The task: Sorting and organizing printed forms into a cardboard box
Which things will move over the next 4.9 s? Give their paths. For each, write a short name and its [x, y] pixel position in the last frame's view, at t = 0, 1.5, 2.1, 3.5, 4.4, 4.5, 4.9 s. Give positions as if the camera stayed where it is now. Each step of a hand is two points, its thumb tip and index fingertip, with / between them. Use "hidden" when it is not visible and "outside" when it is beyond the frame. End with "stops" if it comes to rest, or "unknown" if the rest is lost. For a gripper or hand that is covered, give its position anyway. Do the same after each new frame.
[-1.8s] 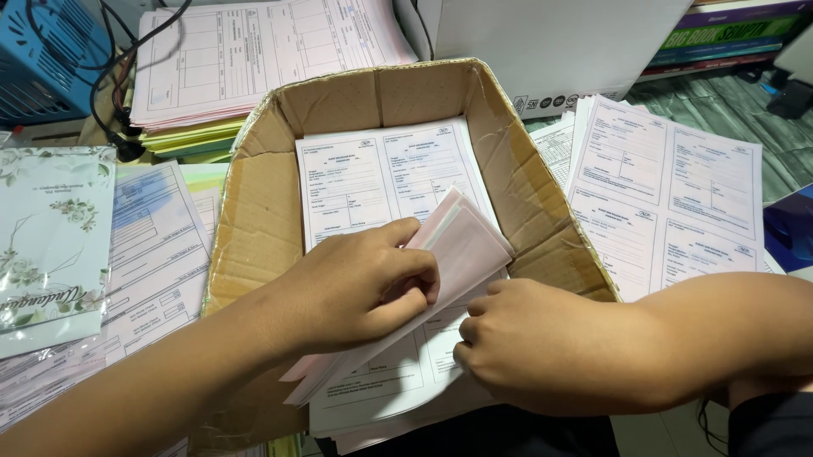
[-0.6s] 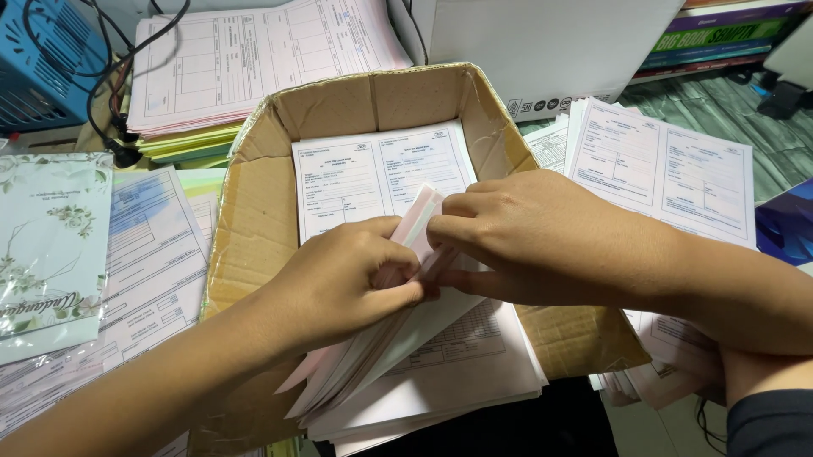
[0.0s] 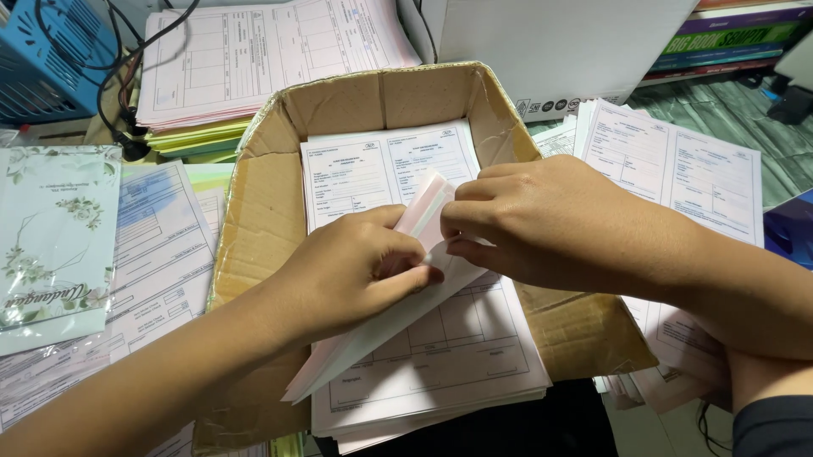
sheaf of pink and white printed forms: [409, 289] [443, 264] [433, 293] [427, 282] [441, 269] [457, 259] [441, 291]
left hand: [433, 274]/[418, 287] [423, 292]/[439, 299] [431, 332]/[437, 327] [443, 306]/[402, 297] [422, 282]/[439, 250] [437, 298]/[444, 293] [433, 325]/[432, 328]
right hand: [461, 244]/[475, 235] [494, 421]/[472, 359] [477, 300]/[471, 299] [471, 261]/[490, 258] [497, 390]/[481, 338] [502, 392]/[486, 351] [480, 314]/[486, 314]

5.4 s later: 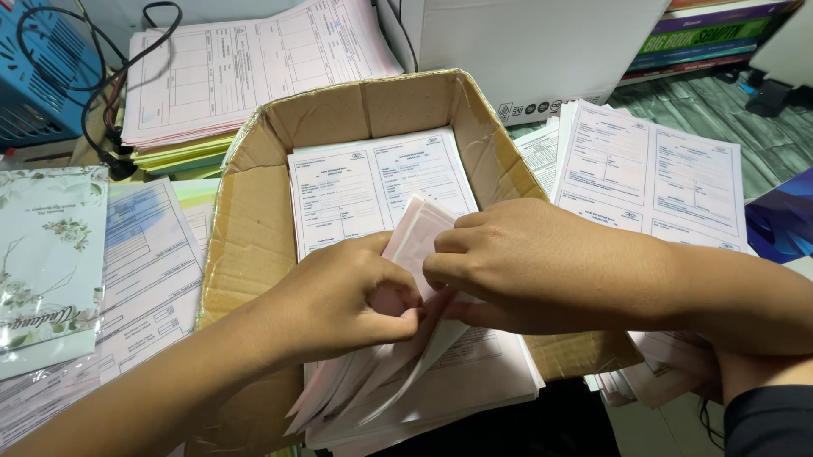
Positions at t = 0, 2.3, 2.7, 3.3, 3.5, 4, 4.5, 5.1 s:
sheaf of pink and white printed forms: [419, 298] [429, 237] [409, 262] [421, 273] [422, 265] [425, 255] [437, 289] [433, 285]
left hand: [409, 320]/[411, 323] [420, 269]/[393, 280] [411, 289]/[377, 287] [407, 312]/[389, 293] [399, 300]/[395, 268] [383, 316]/[398, 204] [412, 355]/[390, 350] [402, 336]/[386, 342]

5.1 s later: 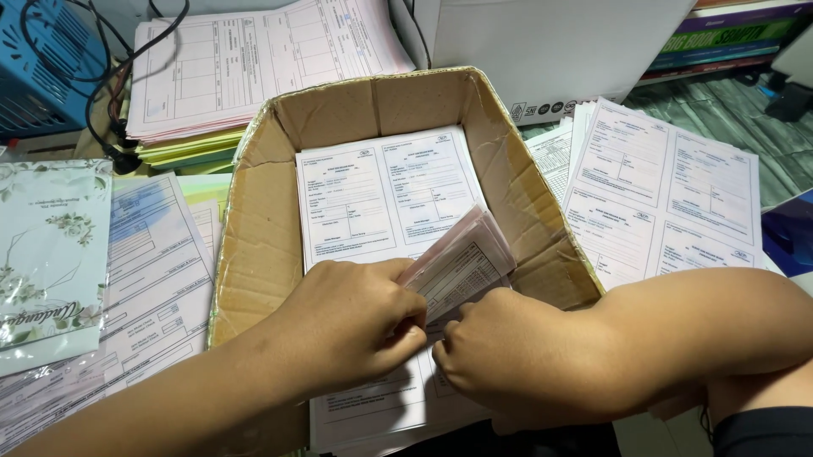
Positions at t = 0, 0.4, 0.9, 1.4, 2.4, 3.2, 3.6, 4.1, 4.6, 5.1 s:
sheaf of pink and white printed forms: [445, 279] [444, 279] [445, 280] [432, 306] [426, 302] [438, 277] [435, 273] [433, 279] [435, 281] [429, 289]
left hand: [413, 330]/[396, 336] [412, 331]/[396, 337] [411, 332]/[395, 337] [421, 336]/[394, 348] [418, 323]/[390, 321] [430, 320]/[430, 308] [441, 307]/[428, 307] [439, 302]/[415, 302] [428, 281]/[408, 281] [428, 291]/[431, 276]
right hand: [488, 413]/[474, 361] [490, 395]/[476, 349] [491, 397]/[494, 385] [474, 293]/[472, 291] [456, 277]/[464, 274] [485, 263]/[502, 287] [489, 263]/[521, 260] [491, 265]/[504, 262] [472, 254]/[498, 238] [495, 247]/[509, 261]

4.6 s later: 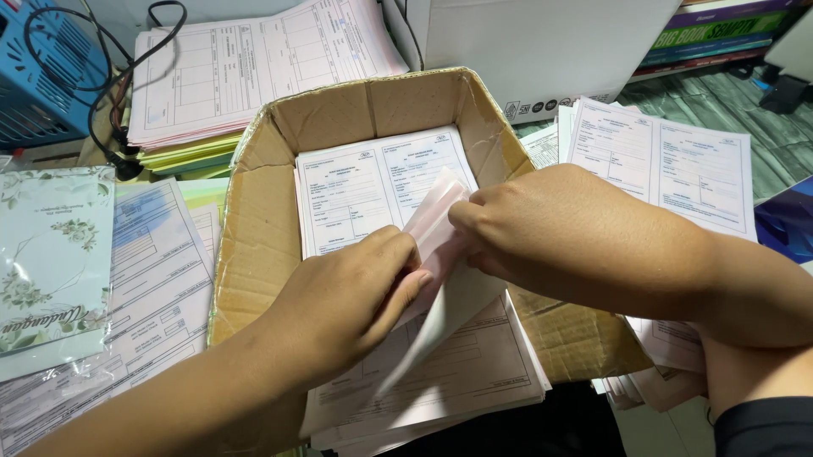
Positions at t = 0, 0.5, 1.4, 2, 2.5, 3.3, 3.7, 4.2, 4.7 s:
left hand: [424, 279]/[405, 280] [424, 288]/[427, 274] [424, 298]/[407, 298] [434, 313]/[402, 305] [418, 306]/[432, 289] [420, 334]/[422, 337] [419, 333]/[422, 335] [417, 331]/[425, 339] [427, 322]/[422, 325]
right hand: [466, 252]/[492, 236] [489, 245]/[503, 258] [460, 276]/[459, 244] [479, 245]/[491, 253] [475, 231]/[482, 237] [467, 357]/[456, 346] [452, 378]/[464, 366] [461, 367]/[456, 339] [485, 279]/[487, 262]

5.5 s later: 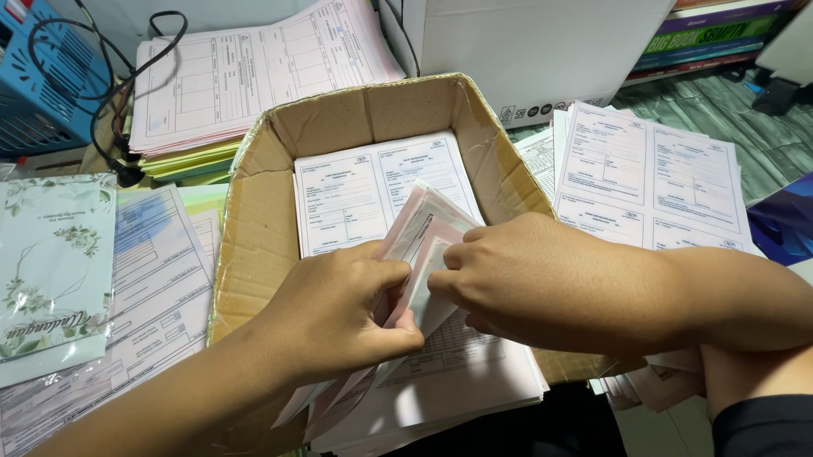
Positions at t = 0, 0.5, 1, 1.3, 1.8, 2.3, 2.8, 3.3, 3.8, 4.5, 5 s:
sheaf of pink and white printed forms: [414, 292] [414, 299] [415, 291] [417, 292] [414, 284] [411, 289] [409, 292] [406, 293] [409, 290] [412, 307] [407, 310]
left hand: [408, 324]/[383, 315] [407, 328]/[385, 316] [407, 318]/[384, 317] [400, 314]/[401, 286] [417, 289]/[395, 321] [420, 295]/[401, 299] [411, 296]/[409, 293] [427, 309]/[386, 301] [422, 315]/[383, 301] [406, 296]/[423, 286] [424, 289]/[404, 306]
right hand: [465, 297]/[463, 295] [474, 279]/[419, 257] [464, 294]/[457, 299] [464, 292]/[459, 296] [468, 251]/[494, 252] [460, 259]/[449, 230] [474, 305]/[459, 263] [446, 281]/[462, 275] [461, 286]/[468, 280] [467, 275]/[473, 284] [459, 269]/[470, 265]

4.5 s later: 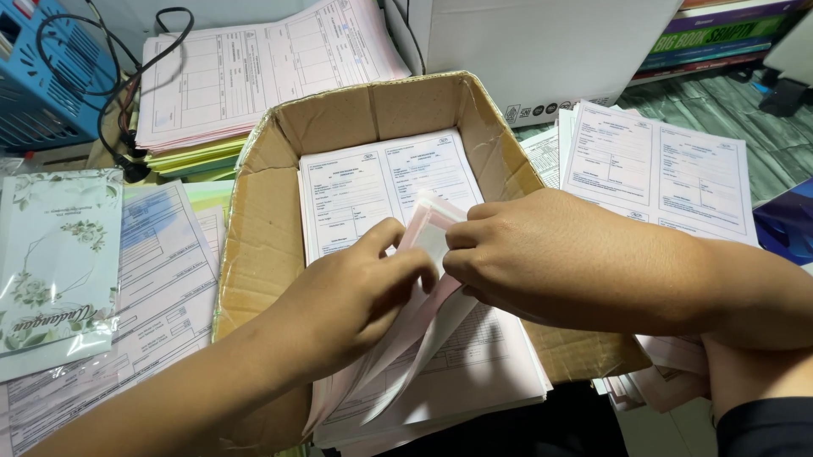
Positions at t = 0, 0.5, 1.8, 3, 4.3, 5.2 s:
left hand: [410, 294]/[428, 284] [429, 287]/[409, 304] [416, 294]/[404, 293] [425, 268]/[400, 279] [409, 282]/[413, 288] [406, 299]/[416, 326]
right hand: [471, 273]/[477, 282] [463, 267]/[474, 264] [469, 281]/[443, 260] [493, 254]/[500, 265] [499, 259]/[498, 275] [497, 263]/[502, 278]

